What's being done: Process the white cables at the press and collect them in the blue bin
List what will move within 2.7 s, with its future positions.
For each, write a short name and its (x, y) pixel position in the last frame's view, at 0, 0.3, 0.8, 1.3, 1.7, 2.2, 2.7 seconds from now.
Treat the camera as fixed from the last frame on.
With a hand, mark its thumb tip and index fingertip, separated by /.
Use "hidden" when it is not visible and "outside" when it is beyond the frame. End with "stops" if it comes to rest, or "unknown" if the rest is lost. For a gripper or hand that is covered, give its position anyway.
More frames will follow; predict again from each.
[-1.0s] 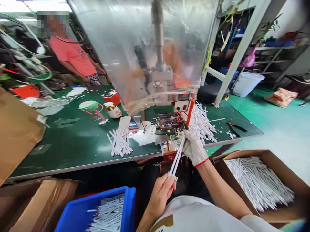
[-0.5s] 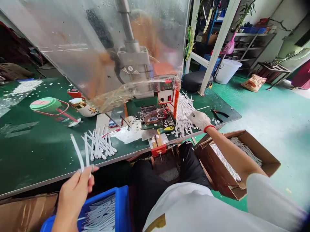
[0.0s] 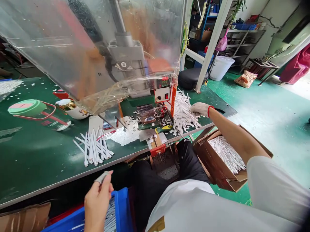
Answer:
pair of white cables: hidden (192, 117) (171, 143) (166, 141) (164, 141) (152, 137) (153, 137)
left hand: (111, 174)/(112, 175) (164, 171)/(167, 170) (171, 153)/(176, 159) (167, 164)/(171, 163) (168, 162)/(170, 163) (159, 151)/(166, 158) (159, 150)/(166, 157)
right hand: (189, 111)/(193, 111) (190, 106)/(189, 109) (168, 136)/(168, 139) (162, 132)/(165, 134) (160, 134)/(161, 137) unknown

